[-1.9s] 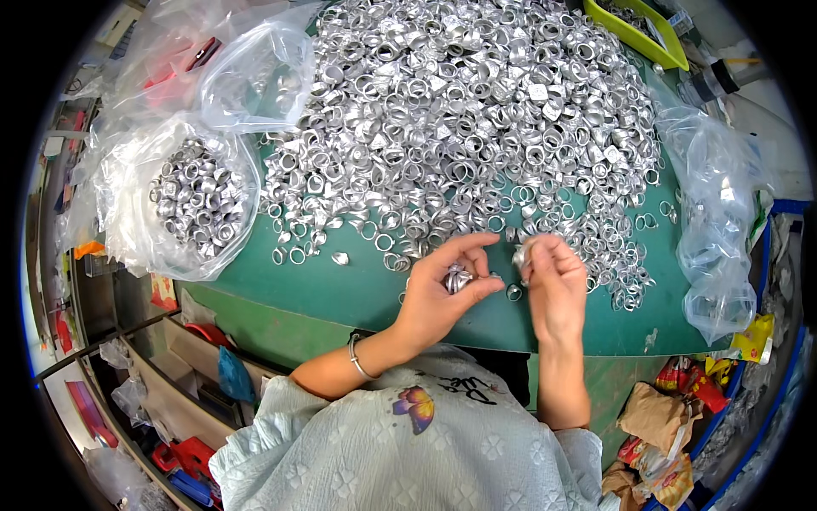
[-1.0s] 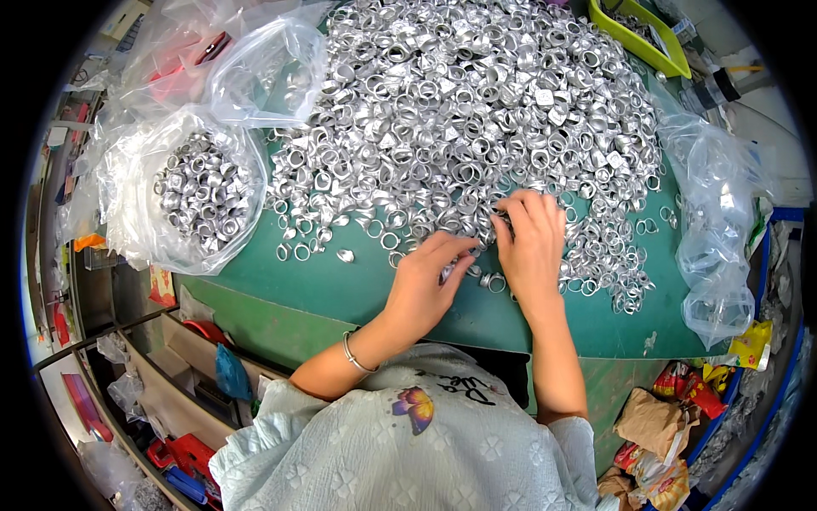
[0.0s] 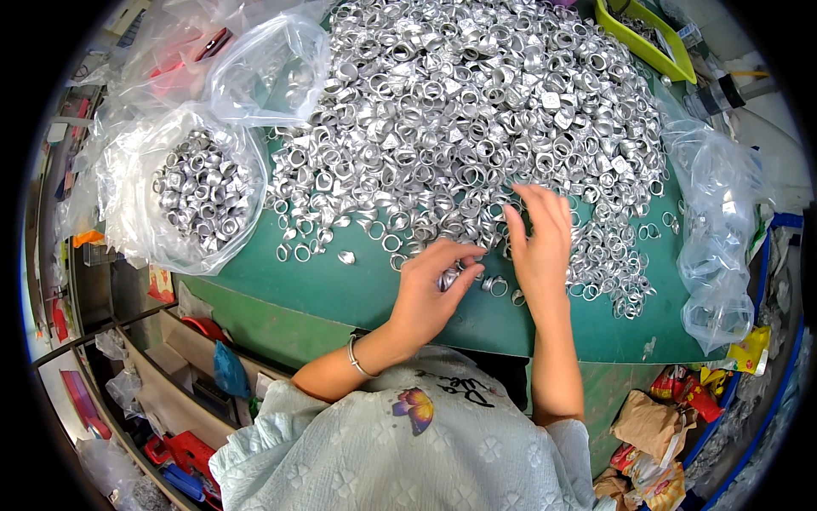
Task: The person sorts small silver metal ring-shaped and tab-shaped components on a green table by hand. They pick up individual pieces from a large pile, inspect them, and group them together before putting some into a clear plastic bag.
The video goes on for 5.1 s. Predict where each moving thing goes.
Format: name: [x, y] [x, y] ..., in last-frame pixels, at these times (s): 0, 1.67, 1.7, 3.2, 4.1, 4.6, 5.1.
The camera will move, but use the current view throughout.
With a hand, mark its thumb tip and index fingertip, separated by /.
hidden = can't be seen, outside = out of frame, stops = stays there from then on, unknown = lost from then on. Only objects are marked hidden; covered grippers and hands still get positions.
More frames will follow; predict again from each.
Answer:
bunch of silver rings: [449, 278] [429, 281] [433, 282] [422, 288] [442, 288] [447, 300] [441, 270]
silver ring: hidden hidden hidden hidden [521, 274] [498, 287] hidden
left hand: [476, 271]/[481, 253] [464, 273]/[473, 257] [468, 276]/[479, 254] [453, 274]/[458, 277] [475, 284]/[487, 270] [482, 299]/[486, 285] [453, 256]/[457, 243]
right hand: [517, 210]/[519, 202] [509, 252]/[507, 254] [508, 259]/[505, 262] [528, 251]/[536, 240] [519, 273]/[519, 258] [500, 290]/[501, 279] [487, 253]/[476, 237]

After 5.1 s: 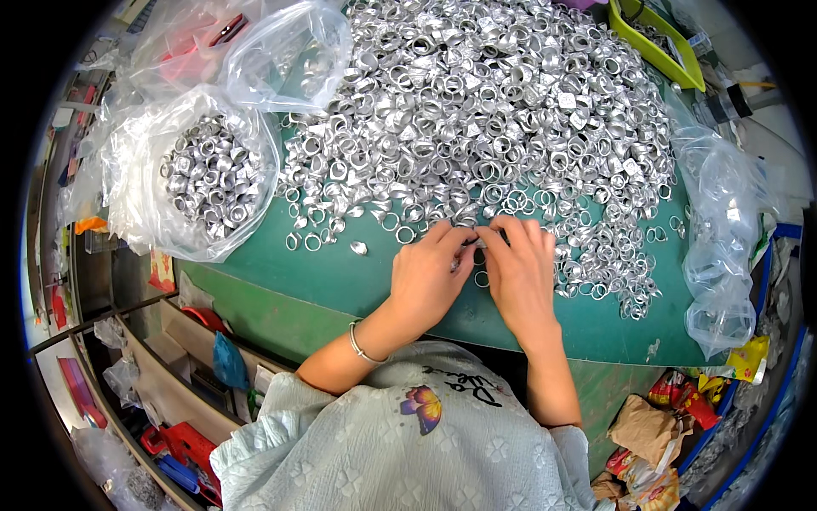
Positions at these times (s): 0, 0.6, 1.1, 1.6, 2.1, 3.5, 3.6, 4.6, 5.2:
bunch of silver rings: [454, 263] [459, 292] [453, 304] [453, 281] [453, 269] [416, 326] [414, 325] [428, 320] [433, 333]
silver ring: hidden [508, 280] [513, 295] [525, 296] [523, 291] hidden hidden hidden hidden
silver ring: hidden hidden [500, 292] [495, 262] hidden hidden hidden hidden hidden
left hand: [467, 249]/[471, 237] [497, 296]/[503, 267] [495, 307]/[500, 287] [485, 280]/[492, 266] [482, 267]/[485, 234] [425, 282]/[435, 312] [422, 280]/[434, 307] [461, 314]/[472, 287] [460, 311]/[471, 284]
right hand: [500, 249]/[491, 232] [514, 284]/[501, 267] [514, 290]/[506, 272] [518, 287]/[503, 273] [513, 283]/[499, 272] [468, 245]/[463, 229] [474, 244]/[470, 231] [478, 306]/[477, 287] [476, 308]/[484, 303]

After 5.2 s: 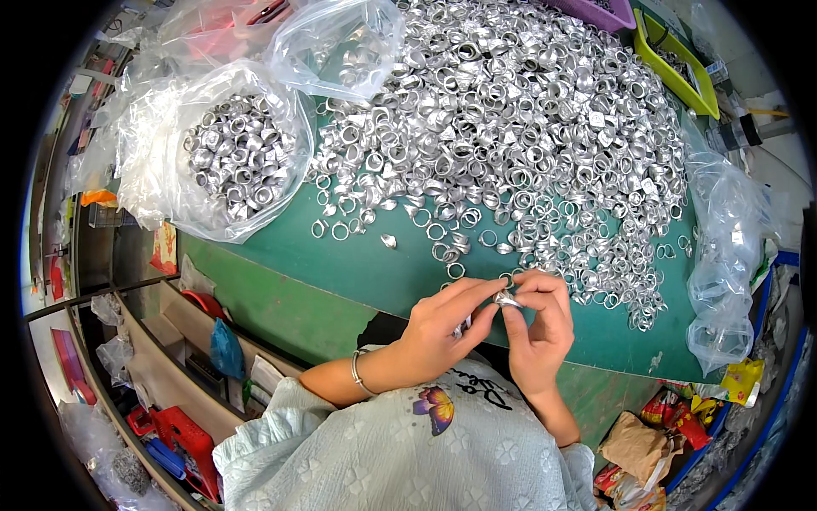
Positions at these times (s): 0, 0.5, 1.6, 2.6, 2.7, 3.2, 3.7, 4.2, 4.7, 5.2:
bunch of silver rings: [461, 327] [462, 302] [454, 321] [477, 331] [477, 336] [470, 340] [468, 338] [451, 331] [455, 337] [461, 339]
silver ring: [507, 300] [506, 278] [507, 306] [513, 311] [511, 317] [505, 327] [505, 328] [523, 334] [528, 334] [531, 340]
silver ring: hidden hidden hidden [483, 320] [485, 326] [483, 327] [484, 328] [502, 333] [510, 332] [513, 335]
left hand: [488, 308]/[502, 282] [492, 290]/[501, 264] [494, 316]/[502, 290] [490, 334]/[491, 263] [486, 335]/[497, 274] [488, 341]/[511, 275] [492, 345]/[515, 276] [490, 362]/[509, 312] [498, 353]/[514, 315] [500, 350]/[527, 322]
right hand: [504, 306]/[512, 301] [517, 283]/[514, 267] [516, 300]/[515, 292] [490, 335]/[501, 319] [484, 338]/[497, 322] [476, 347]/[490, 331] [478, 346]/[489, 330] [491, 352]/[507, 339] [495, 350]/[510, 339] [501, 360]/[516, 348]

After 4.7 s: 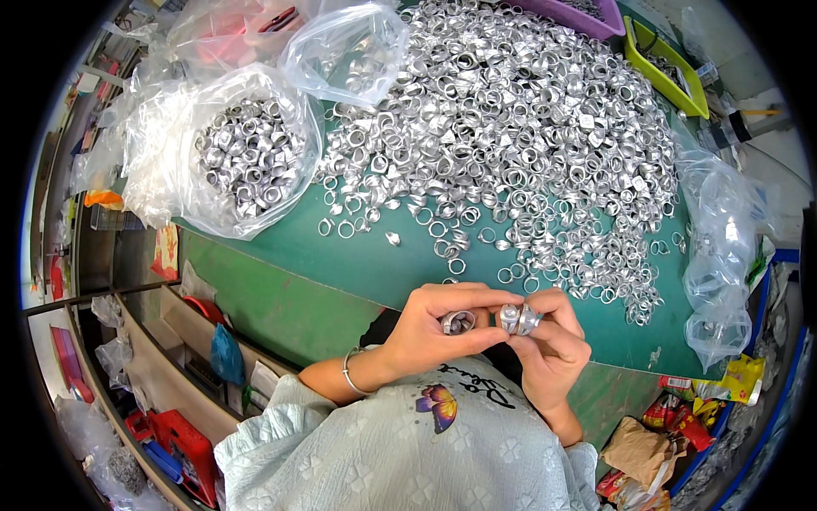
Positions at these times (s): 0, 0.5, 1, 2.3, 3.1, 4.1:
bunch of silver rings: [457, 323] [463, 325] [467, 329] [475, 327] [492, 319] [487, 315]
silver ring: [527, 319] [530, 324] [536, 330] [544, 324] [561, 317] [552, 315]
silver ring: [509, 318] [513, 320] [519, 327] [527, 324] [543, 316] [533, 312]
left hand: [499, 338]/[513, 301] [501, 334]/[525, 308] [508, 341]/[532, 311] [517, 346]/[541, 304] [534, 334]/[556, 296] [524, 330]/[546, 297]
right hand: [496, 336]/[510, 325] [502, 345]/[516, 332] [505, 351]/[520, 339] [519, 339]/[524, 329] [531, 333]/[541, 321] [527, 332]/[536, 323]

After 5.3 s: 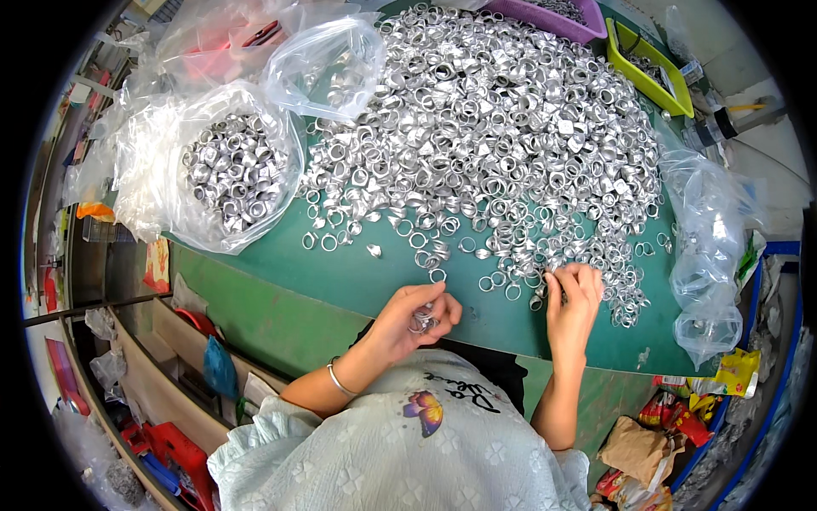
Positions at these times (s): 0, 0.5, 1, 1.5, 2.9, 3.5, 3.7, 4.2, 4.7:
bunch of silver rings: [423, 319] [402, 279] [424, 286] [447, 294] [409, 277] [428, 294] [425, 297] [403, 305] [427, 310]
silver ring: hidden hidden hidden hidden hidden [478, 289] [474, 295] [484, 286] [466, 313]
left hand: [437, 284]/[448, 309] [424, 260]/[429, 246] [429, 253]/[429, 240] [485, 304]/[491, 264] [424, 266]/[424, 248] [466, 301]/[474, 271] [463, 303]/[470, 285] [416, 272]/[408, 291] [462, 329]/[472, 285]
right hand: [550, 280]/[554, 274] [479, 255]/[481, 224] [487, 237]/[490, 232] [493, 280]/[482, 276] [457, 257]/[454, 245] [483, 277]/[466, 279] [477, 286]/[460, 287] [482, 282]/[477, 279] [465, 304]/[453, 311]

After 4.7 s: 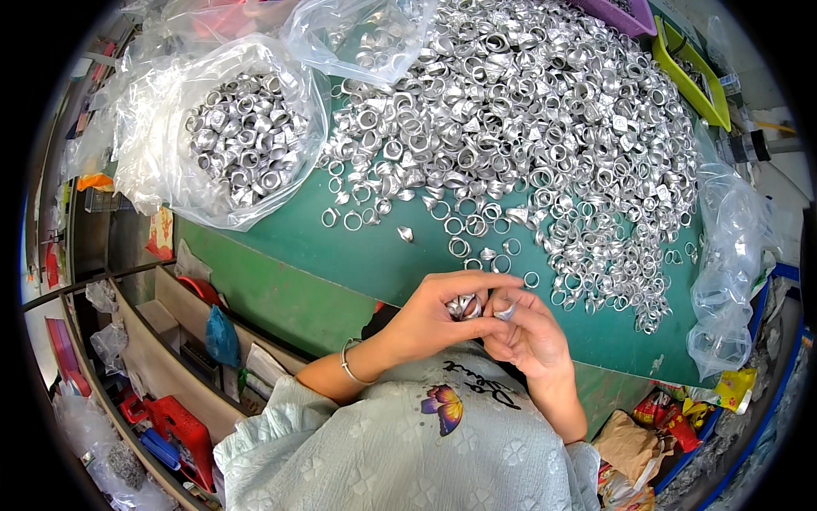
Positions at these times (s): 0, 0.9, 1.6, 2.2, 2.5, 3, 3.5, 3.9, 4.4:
bunch of silver rings: [463, 307] [437, 307] [454, 312] [424, 296] [430, 294] [441, 292] [460, 308] [472, 324] [491, 331]
silver ring: hidden [510, 276] [484, 311] hidden hidden hidden hidden hidden hidden
silver ring: hidden [472, 266] [472, 266] [472, 266] [464, 284] [476, 291] [499, 313] [517, 333] [535, 344]
silver ring: hidden hidden hidden hidden hidden [519, 294] [516, 312] [533, 322] [545, 332]
left hand: [500, 329]/[515, 283] [453, 285]/[470, 283] [490, 325]/[492, 296] [452, 287]/[452, 275] [463, 297]/[466, 274] [469, 306]/[480, 281] [491, 325]/[505, 303] [505, 343]/[518, 322] [521, 354]/[533, 316]
right hand: [504, 301]/[491, 308] [521, 274]/[513, 276] [492, 301]/[479, 301] [486, 279]/[484, 259] [486, 280]/[487, 252] [511, 306]/[514, 273] [499, 322]/[500, 302] [513, 323]/[515, 313] [530, 327]/[534, 320]

